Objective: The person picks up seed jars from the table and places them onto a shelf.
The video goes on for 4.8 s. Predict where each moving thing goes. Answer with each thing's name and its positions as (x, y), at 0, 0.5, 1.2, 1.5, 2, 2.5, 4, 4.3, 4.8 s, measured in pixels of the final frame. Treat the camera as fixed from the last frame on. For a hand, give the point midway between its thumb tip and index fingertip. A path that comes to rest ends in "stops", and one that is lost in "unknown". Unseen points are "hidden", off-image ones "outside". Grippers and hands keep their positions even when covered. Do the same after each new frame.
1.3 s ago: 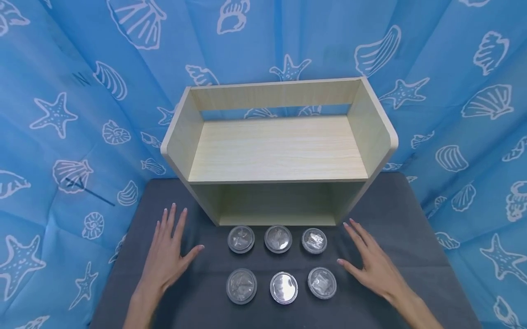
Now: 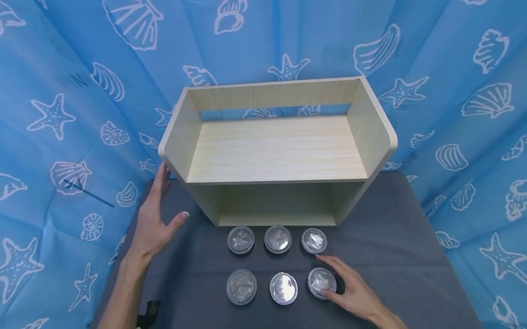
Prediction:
clear plastic seed jar: (321, 282) (322, 282) (323, 279) (320, 273) (313, 259) (305, 245) (258, 182) (247, 166) (233, 150)
left hand: (183, 189) (176, 173) (173, 157) (173, 151) (171, 143) (171, 132) stops
right hand: (323, 273) (321, 281) (321, 277) (319, 272) (311, 259) (304, 245) (257, 180) (247, 162) (234, 144)

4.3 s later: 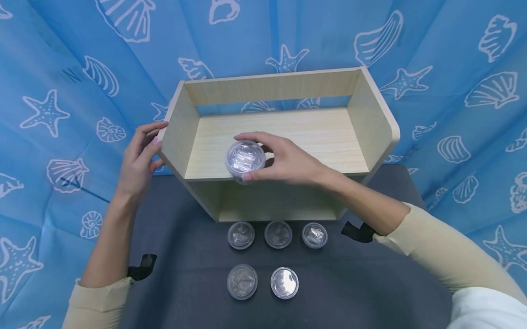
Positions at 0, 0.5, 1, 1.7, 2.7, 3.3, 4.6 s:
clear plastic seed jar: (245, 162) (231, 145) (211, 142) (203, 147) stops
right hand: (245, 158) (231, 139) (213, 137) (208, 140) (224, 137) (252, 152) (305, 206)

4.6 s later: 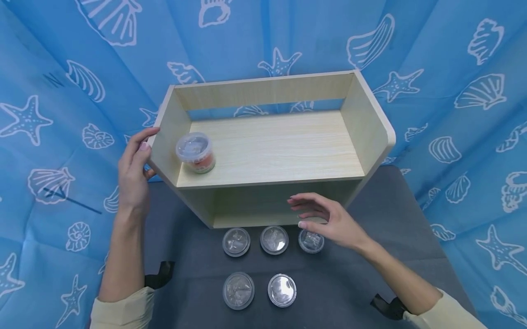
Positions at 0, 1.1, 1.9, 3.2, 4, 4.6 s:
clear plastic seed jar: (310, 240) (310, 240) (311, 240) (305, 229) (300, 217) (293, 195)
right hand: (301, 211) (314, 232) (313, 238) (306, 227) (300, 216) (293, 194)

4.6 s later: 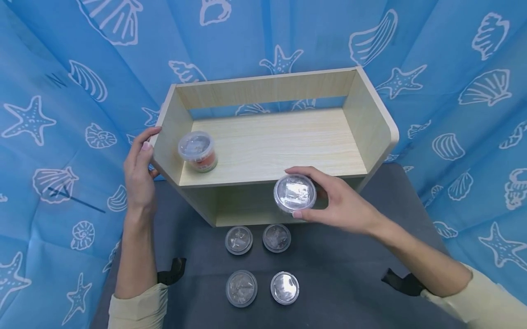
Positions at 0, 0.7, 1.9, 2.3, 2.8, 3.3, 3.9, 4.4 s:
clear plastic seed jar: (295, 194) (286, 166) (268, 142) stops
right hand: (296, 193) (287, 162) (269, 134) (267, 135) (269, 135) (284, 141) (300, 157) (305, 187)

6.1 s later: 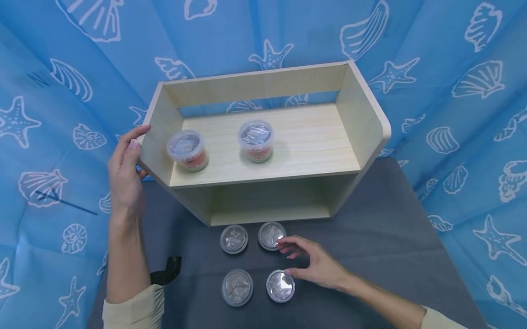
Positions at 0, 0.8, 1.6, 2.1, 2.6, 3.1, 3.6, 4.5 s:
clear plastic seed jar: (280, 286) (280, 286) (278, 286) (278, 285) (278, 275) (284, 259) (295, 235) (306, 203)
right hand: (285, 257) (282, 280) (280, 286) (279, 286) (279, 275) (286, 259) (297, 233) (308, 201)

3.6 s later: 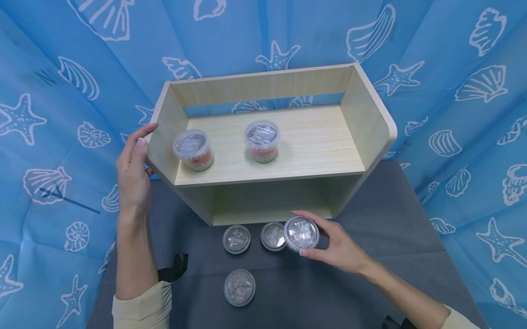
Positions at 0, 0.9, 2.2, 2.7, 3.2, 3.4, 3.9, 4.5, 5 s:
clear plastic seed jar: (301, 235) (313, 203) (325, 147) (320, 136) stops
left hand: (155, 131) (156, 132) (156, 132) (156, 132) (155, 132) (155, 132) (147, 131) (135, 150) (147, 177)
right hand: (302, 233) (314, 201) (325, 138) (322, 128) (318, 127) (318, 127) (324, 121) (339, 114) (365, 115)

